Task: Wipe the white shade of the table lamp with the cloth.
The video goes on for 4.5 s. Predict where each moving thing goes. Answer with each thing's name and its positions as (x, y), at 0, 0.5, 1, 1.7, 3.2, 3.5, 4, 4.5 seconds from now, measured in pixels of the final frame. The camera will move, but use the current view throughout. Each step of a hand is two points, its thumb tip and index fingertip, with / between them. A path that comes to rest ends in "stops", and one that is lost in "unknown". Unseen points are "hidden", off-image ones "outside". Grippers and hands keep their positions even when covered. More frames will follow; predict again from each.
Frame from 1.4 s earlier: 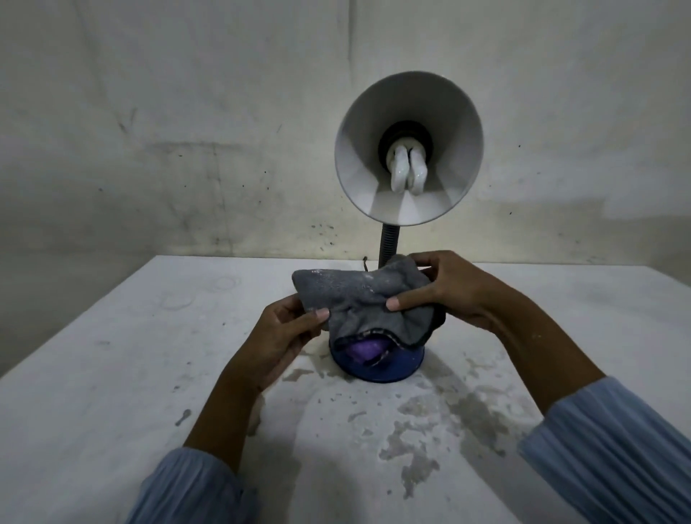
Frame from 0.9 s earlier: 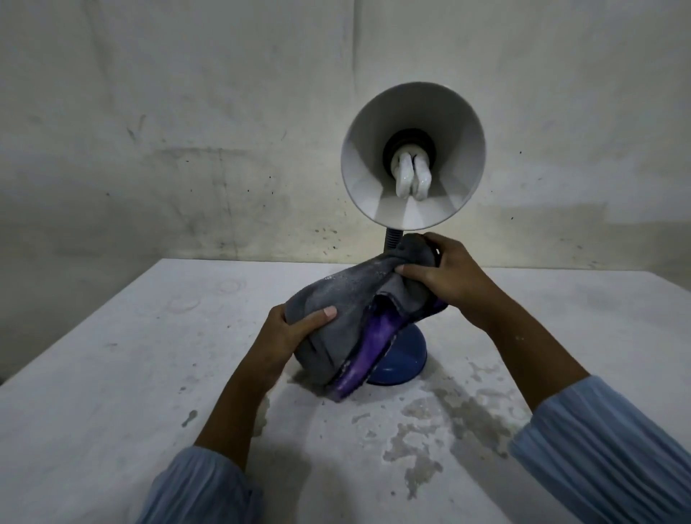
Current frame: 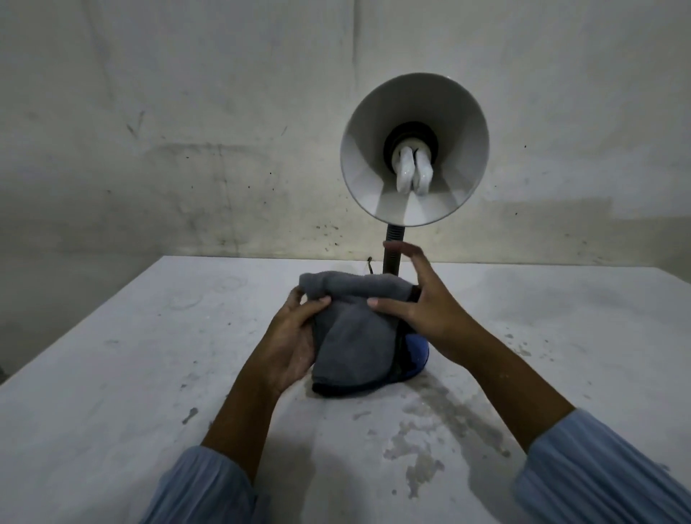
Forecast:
grey and purple cloth: (356, 330) (368, 329) (404, 309) (337, 324) (365, 305) (333, 309) (362, 378) (406, 329)
left hand: (330, 300)/(329, 279) (332, 293)/(336, 267) (339, 323)/(333, 300) (301, 296)/(306, 291) (327, 308)/(331, 298) (298, 294)/(297, 287) (308, 300)/(311, 294) (414, 373)/(372, 297)
right hand: (366, 299)/(382, 240) (364, 347)/(370, 322) (413, 331)/(402, 303) (356, 326)/(331, 312) (388, 314)/(358, 295) (348, 308)/(344, 299) (373, 349)/(349, 360) (430, 328)/(396, 318)

